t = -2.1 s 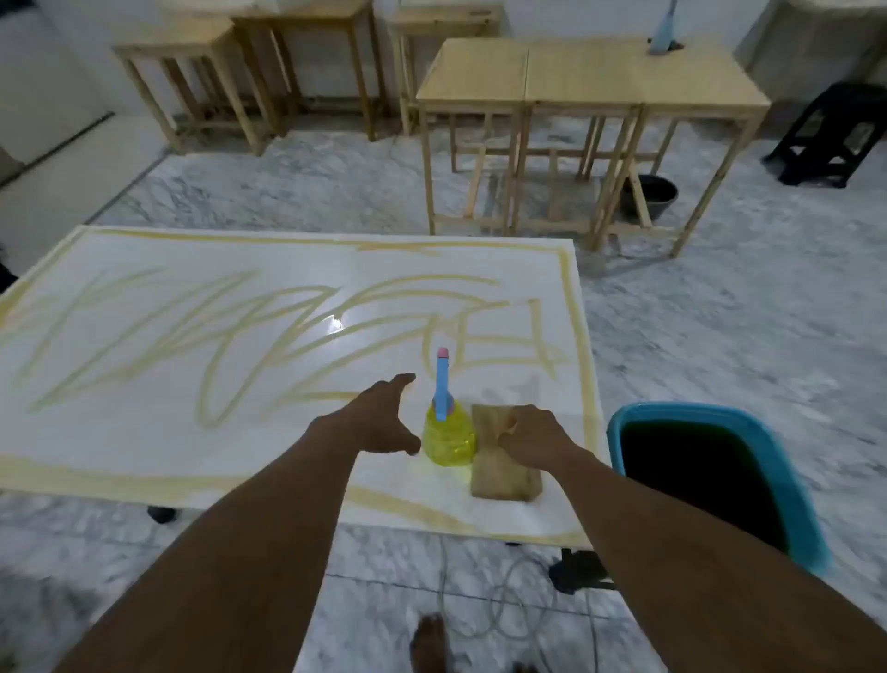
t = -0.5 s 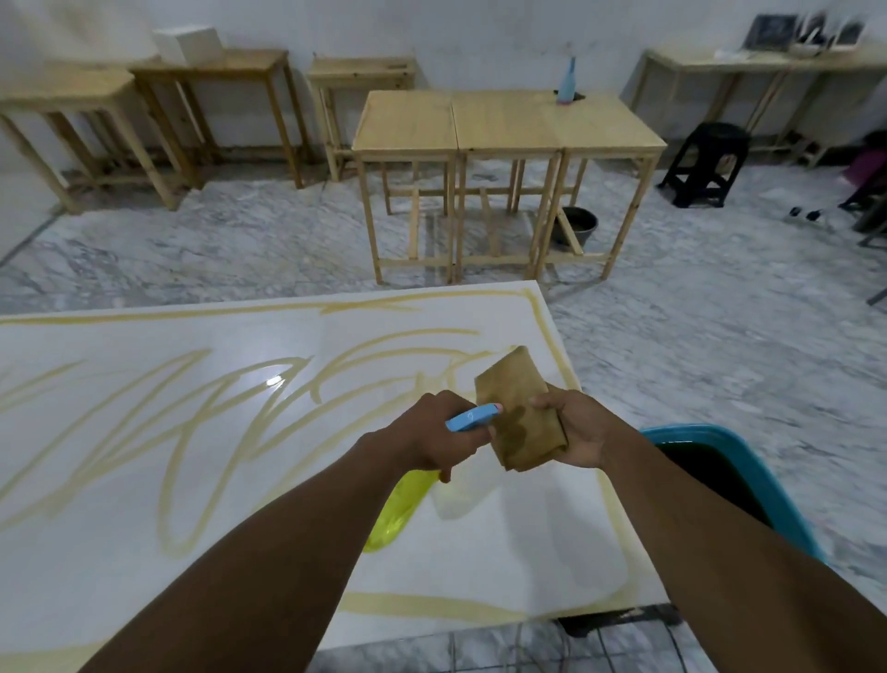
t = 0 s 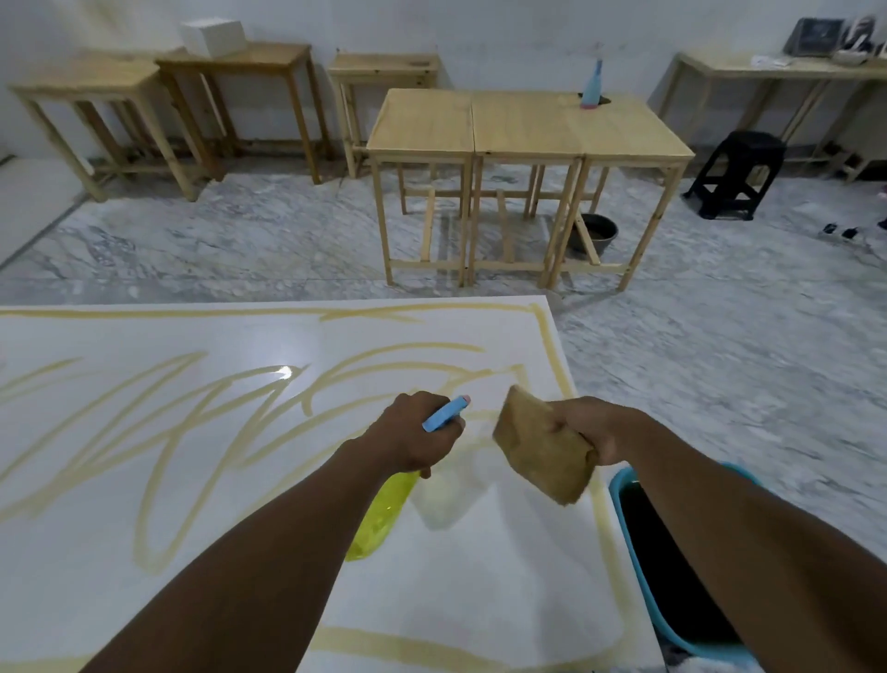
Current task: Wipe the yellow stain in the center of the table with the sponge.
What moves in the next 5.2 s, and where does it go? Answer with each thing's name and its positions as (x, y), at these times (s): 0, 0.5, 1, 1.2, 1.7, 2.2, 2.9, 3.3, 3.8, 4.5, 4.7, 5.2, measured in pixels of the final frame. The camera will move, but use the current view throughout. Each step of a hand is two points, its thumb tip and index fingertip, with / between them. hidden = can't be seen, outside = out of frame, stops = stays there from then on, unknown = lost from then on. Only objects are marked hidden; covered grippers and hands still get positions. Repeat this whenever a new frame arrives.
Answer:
yellow spray bottle with blue nozzle: (391, 495) (442, 420) (464, 434) (466, 453) (453, 593) (434, 474) (412, 469) (374, 576) (336, 607) (338, 458) (330, 473) (269, 618)
tan-brown sponge: (543, 444) (504, 296) (511, 357) (521, 398) (518, 528) (507, 368) (457, 355) (472, 483) (462, 505) (409, 318) (411, 342) (401, 492)
left hand: (457, 416)/(448, 437) (443, 337)/(441, 354) (459, 360)/(456, 374) (465, 371)/(463, 388) (460, 471)/(459, 487) (446, 383)/(443, 404) (412, 387)/(410, 406) (389, 456)/(384, 484) (377, 481)/(374, 503) (364, 379)/(359, 398) (353, 393)/(349, 413) (310, 501)/(309, 521)
right hand: (551, 431)/(536, 427) (504, 299)/(496, 303) (524, 379)/(496, 359) (536, 426)/(504, 395) (536, 541)/(518, 529) (502, 367)/(494, 363) (459, 385)/(441, 364) (473, 517)/(447, 482) (479, 488)/(463, 486) (405, 330)/(402, 325) (410, 367)/(397, 351) (399, 524)/(379, 488)

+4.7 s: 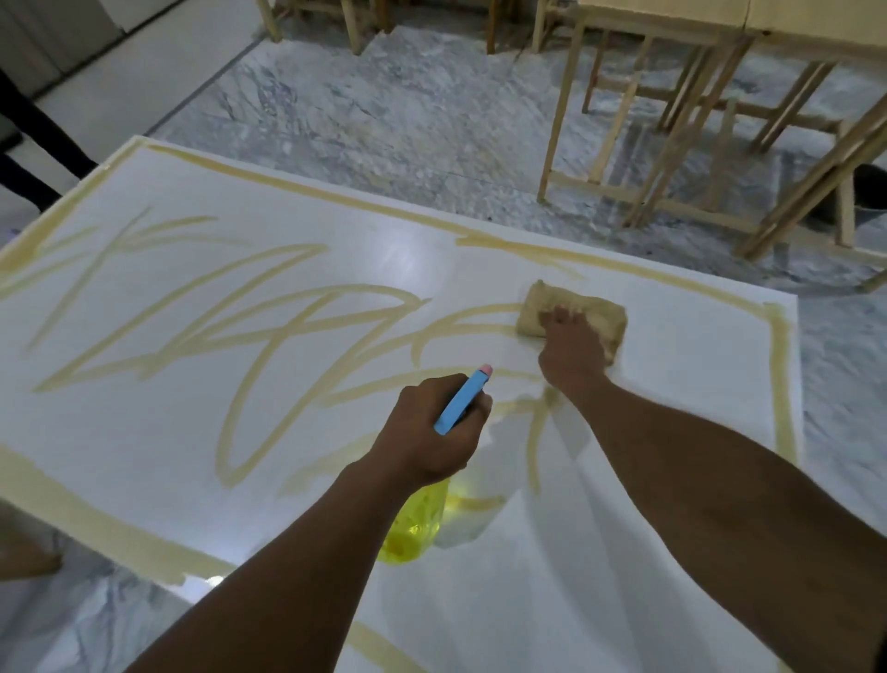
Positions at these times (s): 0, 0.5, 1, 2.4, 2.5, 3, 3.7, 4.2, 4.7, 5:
yellow spray bottle with blue nozzle: (421, 506) outside (250, 652) (165, 648) outside (201, 576) (242, 464) (89, 634) outside (30, 601)
tan-brown sponge: (571, 316) (502, 520) (486, 567) (414, 525) (391, 564) (425, 464) (459, 296) (357, 499) (302, 492) (293, 449)
left hand: (481, 394)/(468, 420) (385, 544)/(378, 567) (345, 532)/(339, 551) (257, 532)/(255, 550) (227, 571)/(231, 579) (287, 459)/(282, 481) (310, 362)/(300, 384) (174, 512)/(174, 527) (114, 570)/(104, 586) (146, 521)/(123, 543)
right hand: (557, 349)/(545, 319) (485, 560)/(473, 499) (512, 567)/(496, 538) (397, 559)/(391, 497) (371, 596)/(369, 535) (426, 463)/(421, 455) (442, 310)/(444, 299) (330, 520)/(339, 485) (310, 497)/(312, 470) (300, 455)/(307, 418)

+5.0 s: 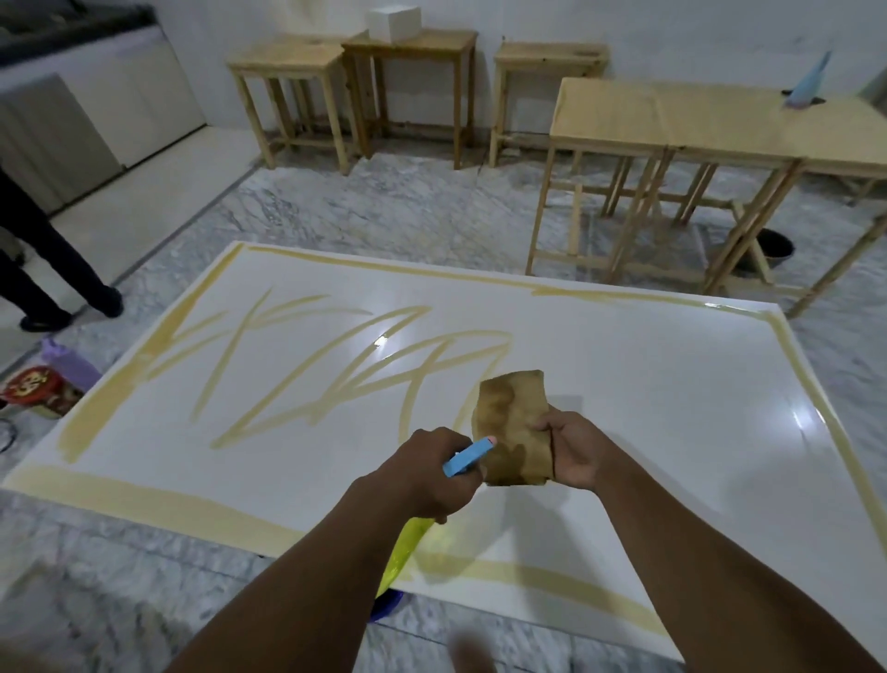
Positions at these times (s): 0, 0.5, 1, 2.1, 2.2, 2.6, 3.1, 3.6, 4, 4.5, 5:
yellow spray bottle with blue nozzle: (412, 533) (381, 609) (387, 456) (346, 537) (330, 571) (342, 519) (420, 402) (395, 445) (334, 566) (343, 450) (346, 420)
tan-brown sponge: (513, 429) (526, 512) (527, 331) (469, 473) (461, 502) (494, 448) (524, 284) (526, 403) (482, 503) (487, 374) (466, 312)
left hand: (479, 462)/(473, 476) (445, 509)/(433, 523) (427, 374)/(423, 388) (396, 444)/(388, 465) (383, 471)/(374, 491) (398, 429)/(392, 448) (465, 341)/(457, 355) (442, 378)/(433, 392) (397, 469)/(388, 487) (394, 380)/(386, 395) (386, 358)/(378, 372)
right hand: (529, 427)/(512, 408) (537, 503)/(517, 483) (526, 321)/(517, 316) (465, 514)/(445, 465) (456, 535)/(438, 492) (505, 436)/(501, 437) (535, 290)/(529, 291) (525, 427)/(512, 401) (484, 491)/(481, 490) (497, 366)/(491, 362) (452, 327)/(449, 316)

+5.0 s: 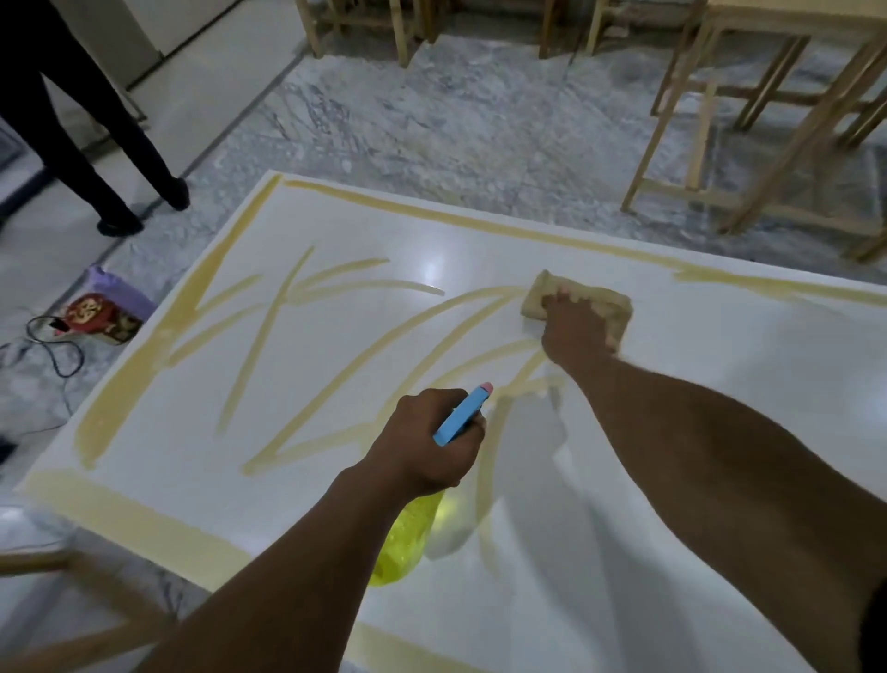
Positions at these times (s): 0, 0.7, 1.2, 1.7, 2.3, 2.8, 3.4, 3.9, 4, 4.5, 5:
yellow spray bottle with blue nozzle: (413, 519) outside outside (346, 485) (297, 526) outside (194, 539) (179, 507) (165, 524) (35, 653) (81, 519)
tan-brown sponge: (577, 305) (478, 589) (497, 488) (552, 288) (476, 352) (365, 565) (423, 334) (427, 308) (412, 342) (279, 552) (320, 404)
left hand: (475, 416)/(461, 435) (349, 639)/outside (395, 563)/(376, 593) (405, 392)/(405, 399) (345, 432)/(345, 436) (221, 563)/(227, 568) (263, 438)/(264, 445) (238, 414)/(236, 422) (226, 427)/(227, 432) (122, 538)/(129, 538) (156, 433)/(163, 435)
right hand: (554, 327)/(549, 306) (458, 605)/(440, 568) (521, 496)/(506, 469) (550, 264)/(547, 268) (460, 376)/(455, 349) (372, 555)/(366, 540) (437, 339)/(424, 320) (421, 333)/(413, 307) (411, 369)/(398, 338) (298, 564)/(288, 549) (326, 404)/(334, 391)

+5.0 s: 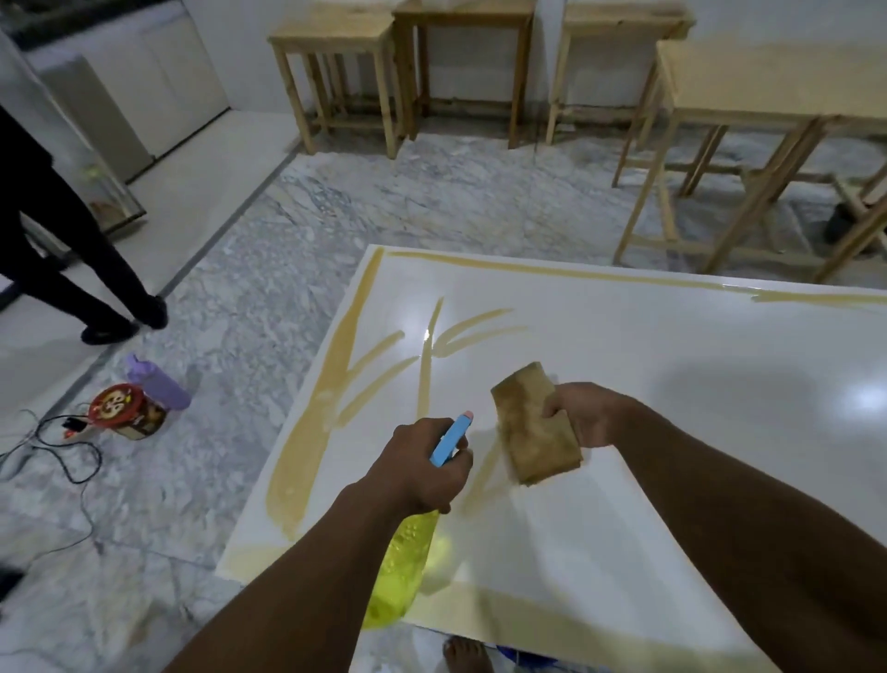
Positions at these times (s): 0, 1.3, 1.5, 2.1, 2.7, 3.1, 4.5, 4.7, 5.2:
yellow spray bottle with blue nozzle: (410, 541) (312, 617) (318, 576) (333, 407) (298, 443) (243, 548) (239, 454) (206, 499) (198, 570)
tan-brown sponge: (534, 425) (445, 534) (477, 502) (438, 251) (434, 374) (384, 504) (378, 395) (357, 465) (413, 396)
left hand: (463, 449)/(460, 454) (378, 507)/(377, 515) (385, 475)/(381, 485) (377, 339)/(377, 344) (341, 369)/(340, 375) (306, 446)/(309, 449) (284, 376)/(284, 381) (262, 409)/(263, 413) (275, 473)/(273, 479)
right hand: (549, 420)/(538, 412) (474, 542)/(456, 530) (487, 494)/(471, 486) (451, 262)/(440, 258) (430, 392)/(413, 368) (397, 513)/(383, 500) (365, 417)/(352, 391) (352, 489)/(330, 457) (428, 401)/(425, 387)

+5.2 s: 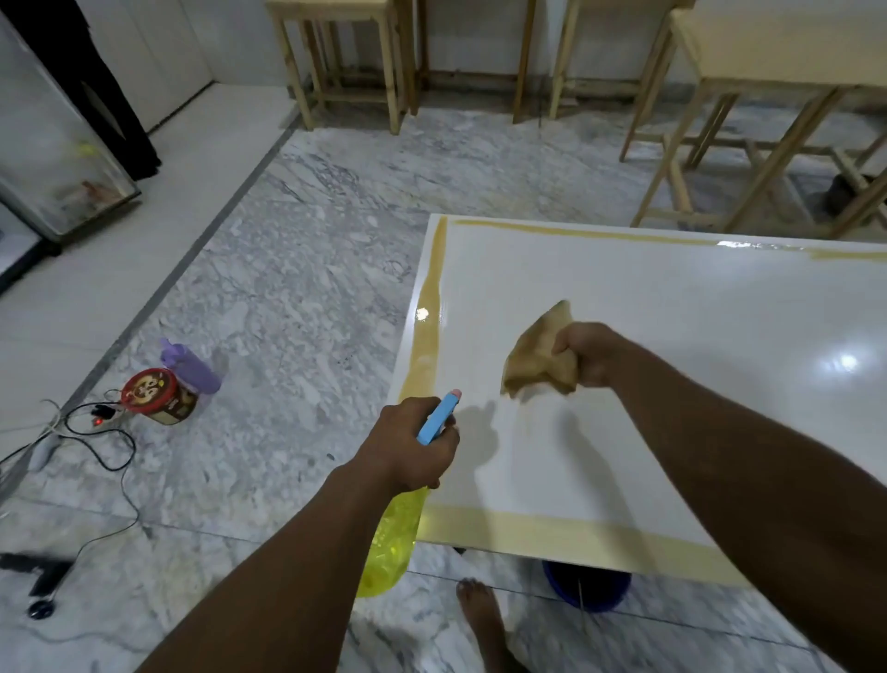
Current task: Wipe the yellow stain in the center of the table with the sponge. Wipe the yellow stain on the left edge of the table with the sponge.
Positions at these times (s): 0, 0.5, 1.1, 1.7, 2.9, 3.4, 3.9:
yellow spray bottle with blue nozzle: (398, 519) (440, 449) (416, 543) (417, 409) (374, 547) (388, 538) (384, 490)
tan-brown sponge: (539, 354) (534, 303) (530, 476) (517, 327) (511, 456) (526, 408) (520, 396)
left hand: (452, 426)/(450, 433) (483, 381)/(476, 391) (468, 459)/(464, 472) (462, 342)/(461, 346) (425, 450)/(423, 462) (451, 444)/(446, 447) (450, 419)/(443, 427)
right hand: (561, 357)/(547, 345) (531, 321)/(514, 311) (539, 507)/(504, 476) (524, 326)/(510, 319) (522, 485)/(487, 446) (539, 408)/(522, 403) (543, 366)/(498, 366)

